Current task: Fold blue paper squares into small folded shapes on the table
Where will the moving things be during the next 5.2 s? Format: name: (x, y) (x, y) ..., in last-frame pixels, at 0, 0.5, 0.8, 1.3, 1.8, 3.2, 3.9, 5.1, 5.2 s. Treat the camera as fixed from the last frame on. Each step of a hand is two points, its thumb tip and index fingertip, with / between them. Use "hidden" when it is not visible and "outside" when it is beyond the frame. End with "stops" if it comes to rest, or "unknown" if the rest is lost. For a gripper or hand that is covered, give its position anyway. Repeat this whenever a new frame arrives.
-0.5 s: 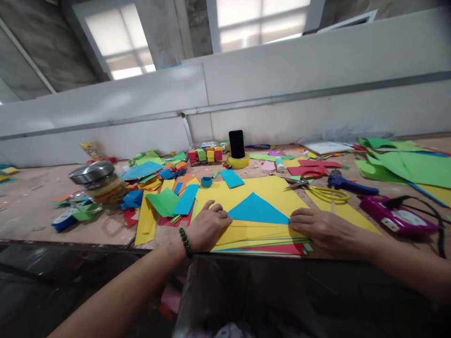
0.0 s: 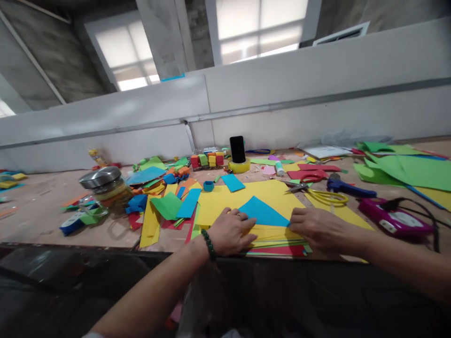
blue paper square: (259, 213) (258, 213) (254, 212) (259, 212) (260, 202) (243, 217) (250, 217) (246, 211) (248, 210)
left hand: (254, 236)/(252, 226) (266, 245)/(259, 226) (248, 240)/(244, 229) (238, 220)/(233, 216) (248, 214)/(242, 194) (238, 224)/(245, 219) (230, 226)/(236, 221) (212, 228)/(220, 230) (223, 221)/(226, 216)
right hand: (297, 231)/(301, 241) (299, 221)/(288, 227) (281, 237)/(267, 236) (284, 219)/(280, 224) (259, 199)/(262, 193) (258, 229)/(252, 227) (276, 223)/(262, 219) unknown

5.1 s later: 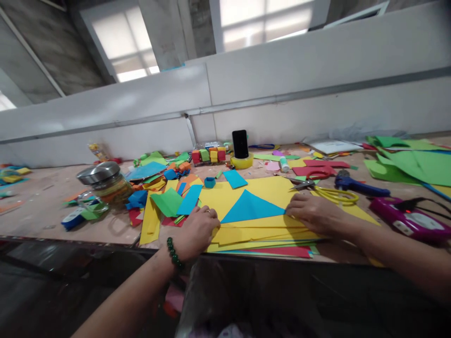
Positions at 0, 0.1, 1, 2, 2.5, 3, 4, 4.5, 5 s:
blue paper square: (249, 208) (251, 208) (257, 209) (256, 217) (253, 208) (255, 208) (249, 210) (252, 216) (251, 216)
left hand: (214, 226)/(222, 228) (225, 219)/(228, 213) (259, 232)/(251, 195) (249, 248)/(248, 218) (238, 216)/(246, 193) (231, 225)/(238, 226) (244, 236)/(248, 233) (234, 244)/(249, 238) (237, 242)/(250, 239)

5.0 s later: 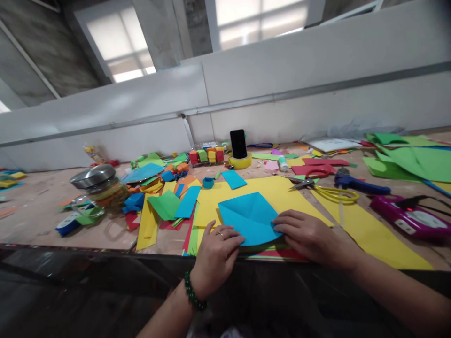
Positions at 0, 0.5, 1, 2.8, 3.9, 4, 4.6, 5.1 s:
blue paper square: (250, 218) (248, 216) (245, 214) (257, 182) (257, 188) stops
left hand: (236, 245)/(249, 242) (240, 240)/(246, 241) (230, 216)/(226, 222) (238, 176)/(231, 182) (231, 179)/(227, 186) (230, 178)/(227, 188) (229, 179)/(226, 184) (227, 181)/(226, 184)
right hand: (285, 230)/(273, 232) (282, 228)/(272, 229) (255, 199)/(266, 204) (276, 173)/(270, 175) (275, 174)/(277, 174) (276, 173)/(278, 174) (278, 176)/(282, 183) (282, 176)/(284, 184)

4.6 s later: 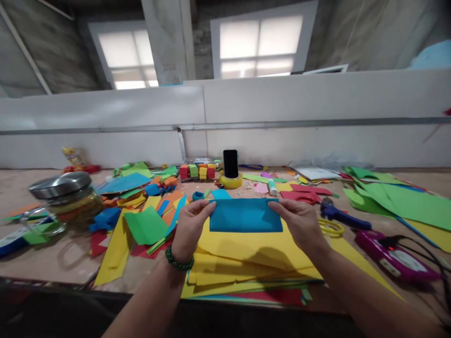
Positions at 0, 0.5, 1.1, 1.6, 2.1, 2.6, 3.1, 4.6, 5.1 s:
blue paper square: (245, 215) (246, 215) (253, 218) (251, 216) (247, 216) (239, 231) (240, 235) (242, 237) (233, 236)
left hand: (217, 203)/(213, 207) (215, 204)/(214, 206) (215, 212)/(220, 210) (219, 207)/(216, 210) (219, 205)/(216, 211) (212, 225)/(215, 215) (221, 239)/(232, 237) (211, 247)/(231, 251) (194, 256)/(210, 257)
right hand: (267, 204)/(270, 211) (271, 205)/(273, 213) (289, 218)/(292, 213) (273, 205)/(273, 207) (264, 203)/(266, 202) (248, 222)/(261, 232) (249, 226)/(264, 233) unknown

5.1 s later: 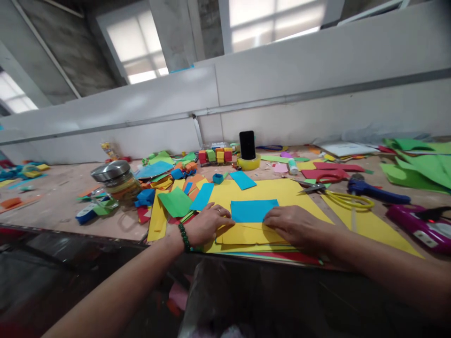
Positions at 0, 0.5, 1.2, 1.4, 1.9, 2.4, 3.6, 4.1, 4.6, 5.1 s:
blue paper square: (254, 210) (256, 211) (255, 209) (255, 209) (256, 209) (256, 195) (266, 216) (243, 205) (249, 206) (260, 211)
left hand: (220, 226)/(234, 227) (229, 230)/(239, 229) (252, 227)/(254, 228) (243, 228)/(248, 231) (259, 228)/(251, 215) (244, 190)/(238, 197) (276, 195)/(283, 192) (241, 191)/(242, 195) (243, 198)/(239, 201) (255, 243)/(262, 219)
right hand: (273, 225)/(267, 229) (284, 228)/(285, 233) (269, 227)/(267, 231) (280, 229)/(279, 234) (274, 219)/(259, 214) (276, 174)/(270, 178) (275, 176)/(268, 163) (291, 196)/(263, 183) (263, 212)/(255, 216) (278, 223)/(270, 219)

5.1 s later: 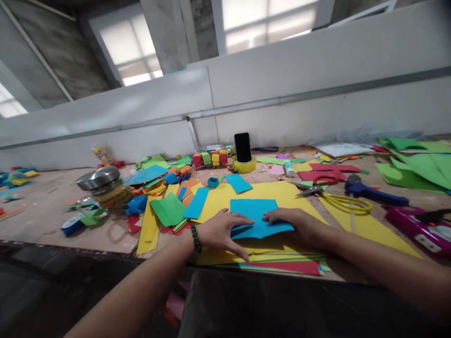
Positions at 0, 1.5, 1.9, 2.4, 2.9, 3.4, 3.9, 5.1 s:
blue paper square: (256, 218) (265, 202) (263, 200) (261, 195) (259, 191) (262, 192) (261, 193) (261, 217)
right hand: (275, 230)/(267, 225) (274, 202)/(276, 202) (274, 193)/(278, 196) (280, 186)/(282, 187) (283, 184)/(282, 182) (285, 182)/(285, 183) (285, 182)/(287, 184) (274, 207)/(273, 203)

